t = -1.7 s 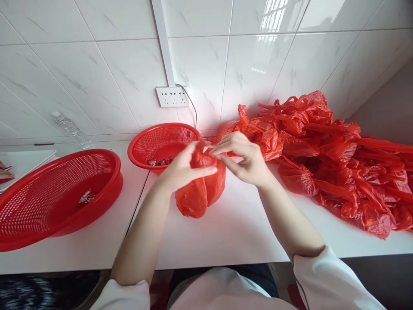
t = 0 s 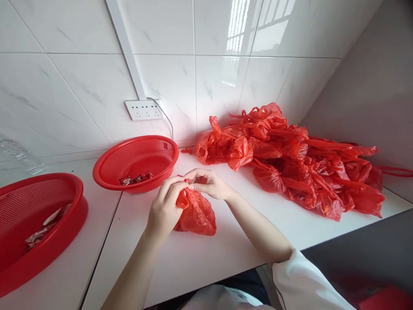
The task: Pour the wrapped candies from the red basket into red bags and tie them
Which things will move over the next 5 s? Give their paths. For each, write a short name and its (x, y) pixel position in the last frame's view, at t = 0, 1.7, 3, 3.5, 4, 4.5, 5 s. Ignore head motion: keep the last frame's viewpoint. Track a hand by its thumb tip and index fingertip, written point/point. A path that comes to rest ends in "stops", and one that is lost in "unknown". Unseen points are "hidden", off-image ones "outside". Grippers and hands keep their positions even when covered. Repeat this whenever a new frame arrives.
red plastic bag: (195, 212) (318, 142) (315, 147) hidden hidden hidden hidden
red plastic bag: hidden hidden (217, 140) (170, 192) (153, 224) (165, 215) (173, 210)
left hand: (180, 192)/(191, 186) (173, 206)/(171, 215) (214, 164)/(210, 156) (163, 196)/(163, 186) unknown
right hand: (191, 189)/(184, 182) (294, 132)/(284, 134) (223, 145)/(234, 110) (195, 198)/(178, 188) (159, 254)/(160, 248) (173, 201)/(177, 206) (168, 174)/(171, 183)

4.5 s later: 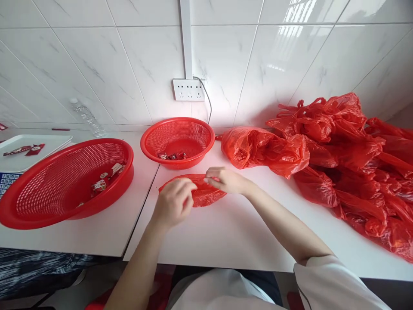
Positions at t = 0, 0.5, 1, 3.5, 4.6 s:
red plastic basket: (177, 142) (177, 142) (174, 130) (112, 186) (69, 177)
red plastic basket: (68, 182) (68, 182) (68, 182) (178, 107) (174, 140)
red plastic bag: (199, 190) (204, 188) (196, 183) (194, 177) (201, 181)
left hand: (189, 192)/(191, 188) (180, 186)/(183, 178) (170, 173)/(172, 174) (114, 152)/(123, 140) (175, 177)/(166, 180)
right hand: (208, 180)/(209, 185) (204, 153)/(204, 163) (209, 147)/(207, 146) (156, 159)/(153, 160) (224, 173)/(221, 169)

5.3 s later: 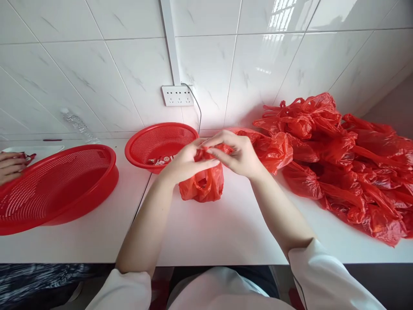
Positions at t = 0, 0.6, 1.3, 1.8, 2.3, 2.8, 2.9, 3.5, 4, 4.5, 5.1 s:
red plastic bag: (203, 179) (203, 186) (214, 187) (212, 185) (210, 197) (213, 187) (213, 183) (209, 176) (372, 147) (373, 162) (373, 162)
left hand: (214, 159)/(211, 149) (201, 148)/(209, 153) (210, 163)/(212, 165) (206, 154)/(215, 160) (205, 162)/(210, 163) (191, 175)/(195, 162) (183, 182)/(190, 173) (193, 189)/(193, 184) (193, 194)/(194, 193) (194, 199)/(198, 200) (235, 170)/(237, 153)
right hand: (216, 147)/(209, 145) (224, 172)/(223, 175) (213, 157)/(205, 158) (220, 163)/(217, 160) (214, 160)/(203, 154) (232, 158)/(229, 156) (243, 159)/(240, 158) (211, 184)/(206, 176) (384, 147)/(379, 138) (312, 140)/(308, 138) (243, 142)/(242, 143)

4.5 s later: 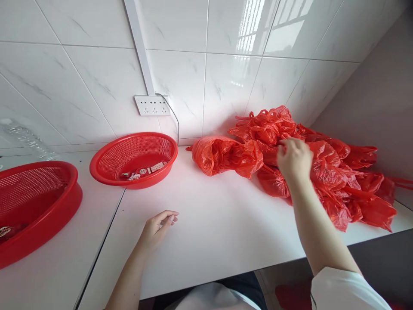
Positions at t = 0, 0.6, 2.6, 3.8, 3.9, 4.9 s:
red plastic bag: hidden (211, 155) (164, 175) (207, 198) (208, 202) (189, 213)
left hand: (173, 216)/(178, 216) (215, 180)/(216, 163) (189, 185)/(191, 162) (166, 200)/(169, 194) (200, 215)/(202, 204) (174, 225)/(182, 209)
right hand: (277, 148)/(274, 147) (221, 152)/(220, 153) (233, 142)/(243, 150) (232, 182)/(217, 180) (231, 182)/(216, 177) (201, 208)/(190, 204)

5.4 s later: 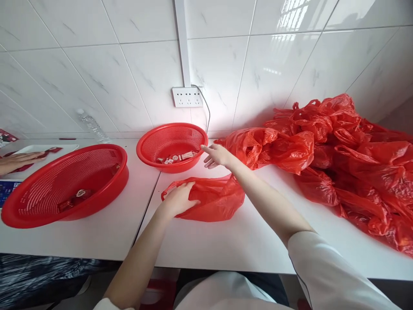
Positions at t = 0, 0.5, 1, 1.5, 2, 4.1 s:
red plastic basket: (66, 184) (66, 184) (66, 184) (66, 184) (66, 184) (75, 138)
red plastic basket: (172, 147) (171, 146) (201, 131) (229, 122) (233, 120) (144, 180)
red plastic bag: (208, 199) (199, 201) (216, 209) (221, 202) (223, 195) (208, 198)
left hand: (198, 200)/(197, 183) (174, 195)/(175, 187) (182, 184)/(178, 187) (194, 182)/(189, 177) (193, 170)/(190, 173) (123, 168)/(100, 166)
right hand: (199, 150)/(201, 156) (202, 153)/(199, 152) (243, 159)/(241, 153) (266, 155)/(263, 149) (273, 160)/(271, 153) (165, 163)/(164, 164)

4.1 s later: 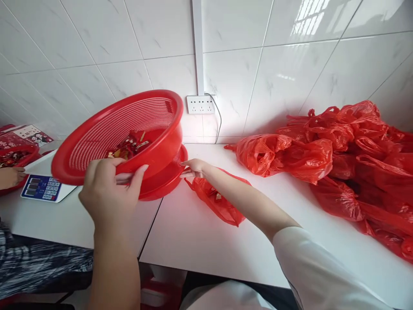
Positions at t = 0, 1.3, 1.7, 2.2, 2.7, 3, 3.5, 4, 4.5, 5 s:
red plastic basket: (121, 139) (212, 147) (218, 148) stops
red plastic basket: (158, 179) (129, 171) (133, 170) (135, 166) stops
red plastic bag: (219, 200) (243, 194) (244, 194) (243, 193) (240, 173) (242, 185) (240, 188) (245, 199) (241, 195) (246, 188)
left hand: (144, 167)/(126, 164) (204, 169)/(203, 167) (174, 176)/(165, 164) (207, 181)/(204, 183) (252, 158)/(249, 138) (254, 154)/(253, 162) (249, 157)/(254, 157) (239, 183)/(248, 185) (235, 179)/(242, 176) (228, 200)/(225, 176)
right hand: (178, 164)/(177, 165) (298, 212)/(286, 213) (291, 203)/(285, 192) (286, 189)/(286, 183) (276, 146)/(268, 135) (258, 156)/(245, 154) (269, 166)/(269, 163) (262, 162)/(251, 155) (255, 169)/(251, 166) (270, 170)/(267, 166)

